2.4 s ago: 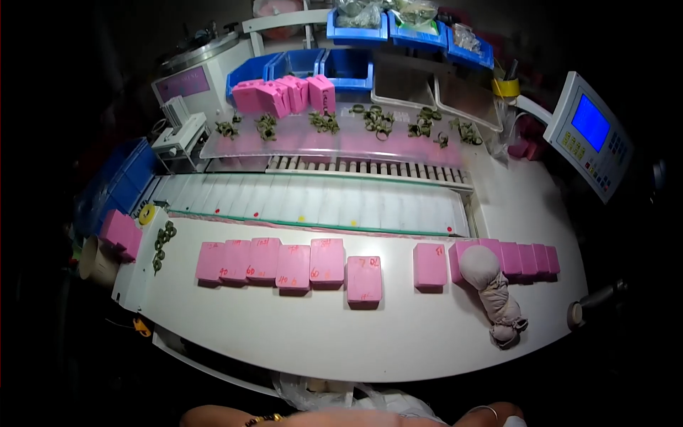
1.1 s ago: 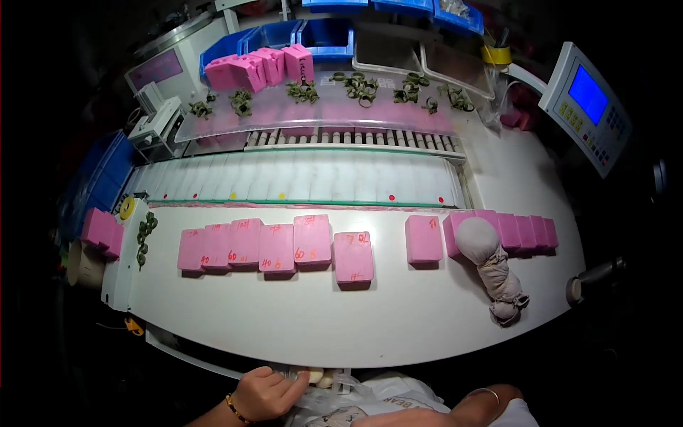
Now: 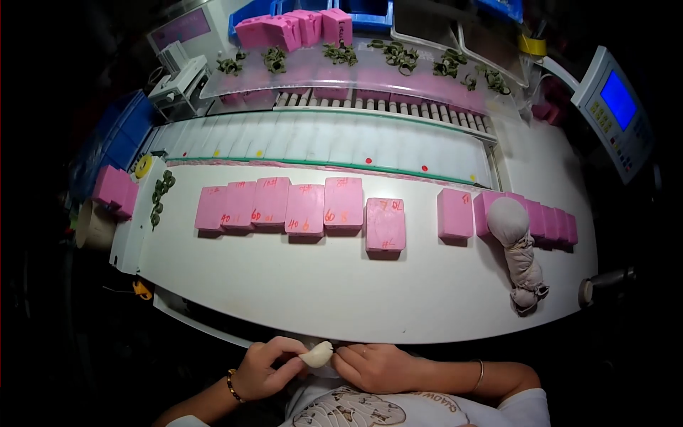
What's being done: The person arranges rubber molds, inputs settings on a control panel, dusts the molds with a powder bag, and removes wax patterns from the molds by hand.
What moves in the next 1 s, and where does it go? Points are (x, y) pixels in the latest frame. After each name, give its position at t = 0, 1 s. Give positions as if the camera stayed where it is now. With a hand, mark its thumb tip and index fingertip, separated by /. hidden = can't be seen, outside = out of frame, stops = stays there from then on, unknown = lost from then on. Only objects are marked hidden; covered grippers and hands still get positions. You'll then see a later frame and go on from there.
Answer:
pale fruit slice: (317, 354) (307, 368)
left hand: (303, 363)/(302, 352) (289, 369)/(295, 363)
right hand: (348, 367)/(344, 357) (327, 376)/(314, 332)

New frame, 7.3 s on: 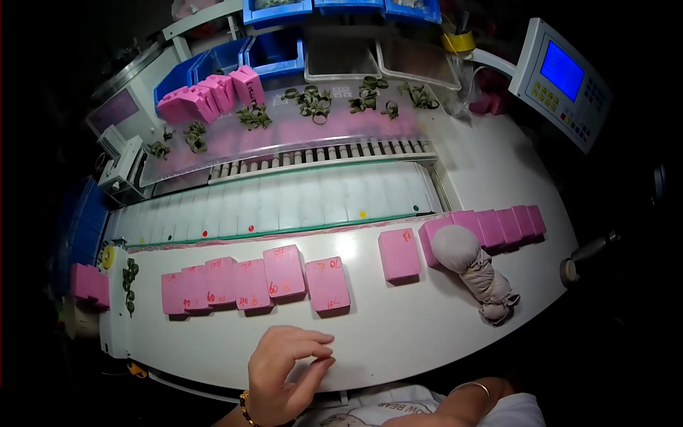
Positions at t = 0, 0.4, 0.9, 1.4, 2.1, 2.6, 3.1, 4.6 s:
pink rubber mold: (328, 285) (338, 292) (394, 365) (436, 307) (359, 352) (311, 329) (316, 313) (333, 335)
pink mold insert with yellow plug: hidden hidden hidden (407, 395) (268, 332) stops
left hand: (327, 358)/(324, 348) (341, 310)/(343, 270) (377, 374)/(382, 364) (394, 401)/(407, 396) (353, 384)/(330, 317) (346, 356)/(316, 304) (352, 341)/(314, 284) (291, 300)/(325, 271)
right hand: outside (397, 362)/(403, 340) (366, 393)/(373, 326) (469, 276)/(424, 273) (348, 380)/(362, 326) (341, 396)/(355, 321) (342, 395)/(326, 370) (336, 399)/(344, 382)

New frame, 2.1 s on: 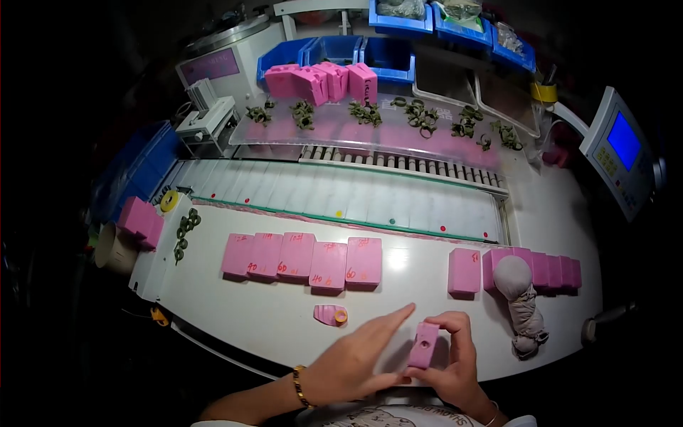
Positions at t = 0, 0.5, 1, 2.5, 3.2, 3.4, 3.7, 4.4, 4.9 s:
pink rubber mold: (424, 345) (391, 315) (401, 300) (412, 323) (425, 328) (424, 328) (421, 343) (412, 363) (408, 358)
green wax ring: hidden hidden hidden (406, 304) (417, 320) (420, 324) (424, 330) (426, 330) (461, 301)
left hand: (406, 375)/(412, 307) (412, 346)/(395, 295) (420, 334)/(400, 276) (380, 285)/(408, 268) (424, 312)/(417, 309) (422, 310)/(414, 309) (419, 301)/(422, 314) (427, 301)/(423, 318) (426, 290)/(431, 310)
right hand: (400, 372)/(431, 323) (388, 386)/(427, 317) (376, 389)/(372, 362) (387, 387)/(406, 369) (414, 324)/(446, 294) (413, 323)/(443, 296) (422, 332)/(447, 301) (435, 329)/(438, 316) (431, 336)/(428, 324)

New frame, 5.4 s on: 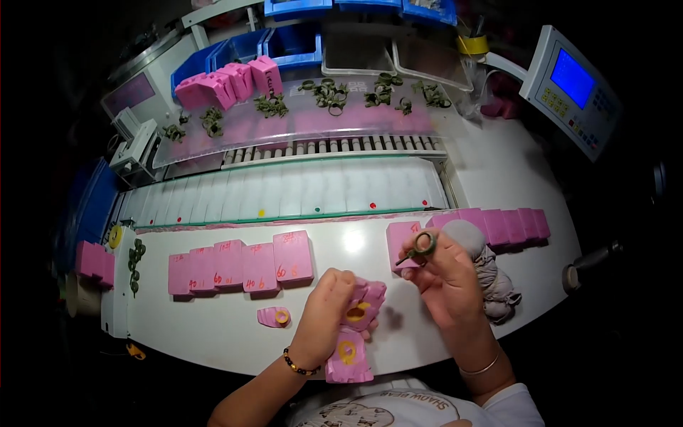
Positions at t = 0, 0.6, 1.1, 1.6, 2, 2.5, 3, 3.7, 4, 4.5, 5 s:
pink rubber mold: (354, 331) (371, 335) (372, 339) (363, 334) (344, 330) (185, 101) (356, 303) (359, 309) (356, 306) (359, 309) (360, 323)
cloth powder bag: (486, 267) (486, 267) (486, 267) (486, 267) (486, 267) (486, 267) (486, 267) (486, 267) (486, 267) (465, 257) (396, 286)
green wax ring: (423, 243) (381, 286) (383, 295) (389, 276) (356, 279) hidden hidden hidden hidden hidden hidden
small dark wax sprue stick: (402, 260) (367, 295) (372, 290) (376, 286) hidden hidden hidden (376, 286) stops
left hand: (344, 271)/(363, 288) (363, 304)/(362, 302) (367, 307)/(366, 307) (370, 295)/(368, 259) (349, 288)/(341, 282) (186, 50)/(173, 62) (322, 251)/(359, 256) (357, 296)/(353, 268) (360, 348)/(347, 271) (357, 345)/(336, 264) (357, 345)/(325, 259)
right hand: (424, 243)/(412, 243) (382, 288)/(371, 280) (377, 308)/(373, 290) (396, 281)/(389, 265) (373, 295)/(367, 271) (375, 296)/(368, 270) (361, 337)/(343, 318) (377, 358)/(364, 332) (373, 353)/(363, 333) (468, 272)/(463, 224) (387, 304)/(348, 280)

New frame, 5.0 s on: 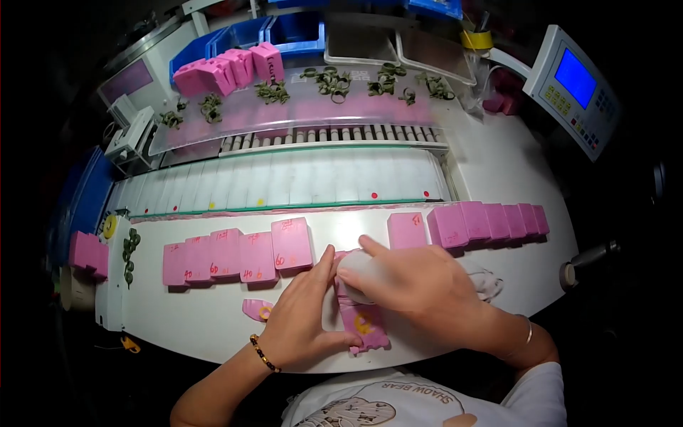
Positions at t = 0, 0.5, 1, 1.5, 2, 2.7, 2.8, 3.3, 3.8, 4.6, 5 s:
pink rubber mold: (361, 315) (360, 303) (366, 324) (371, 314) (375, 323) (375, 323) (375, 323) (378, 329) (368, 310) (382, 305) (380, 321)
pink mold insert with yellow plug: (257, 310) (257, 310) (259, 313) (404, 321) (442, 279) (503, 288) (446, 284) (459, 289) (413, 317) (394, 301) (400, 300)
cloth powder bag: (400, 278) (446, 297) (465, 295) stops
left hand: (357, 338)/(326, 248) (357, 333)/(350, 274) (268, 324)/(262, 310) (382, 340)/(384, 322) (347, 323)/(346, 307) (328, 322)/(326, 308) (332, 324)/(331, 309) (341, 337)/(386, 310) (361, 330)/(375, 284) (373, 335)/(393, 313) (382, 336)/(391, 295)
right hand: (390, 295)/(351, 270) (436, 308)/(408, 285) (385, 325)/(375, 309) (390, 337)/(385, 310) (441, 293)/(445, 282) (500, 267)/(494, 281) (441, 269)/(448, 276) (448, 275)/(459, 280) (412, 318)/(411, 301) (384, 327)/(377, 291) (383, 317)/(385, 301)

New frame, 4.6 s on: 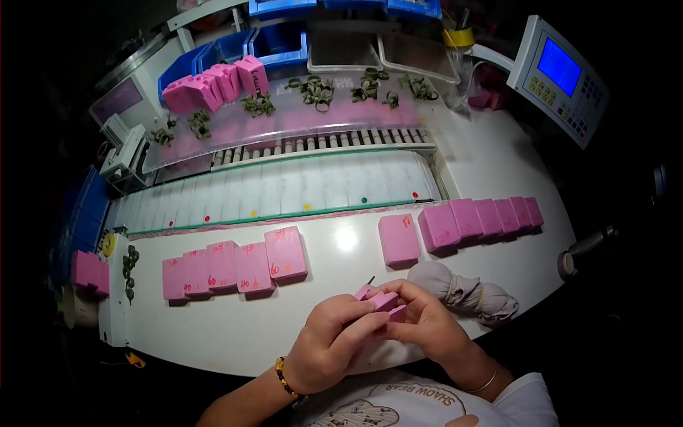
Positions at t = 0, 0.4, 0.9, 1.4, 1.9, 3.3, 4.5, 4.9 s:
pink rubber mold: (376, 307) (374, 323) (384, 323) (373, 310) (380, 325) (409, 354) (197, 204) (174, 184)
left hand: (368, 337)/(385, 314) (377, 338)/(381, 297) (356, 334)/(376, 299) (370, 334)/(357, 298) (362, 311)/(364, 297) (358, 410)/(382, 340) (202, 210)/(187, 202) (190, 191)/(172, 179)
right hand: (378, 329)/(370, 293) (377, 319)/(379, 302) (386, 304)/(387, 301) (413, 297)/(397, 294) (380, 307)/(377, 295) (440, 377)/(384, 323) (518, 192)/(523, 165) (426, 304)/(428, 281)

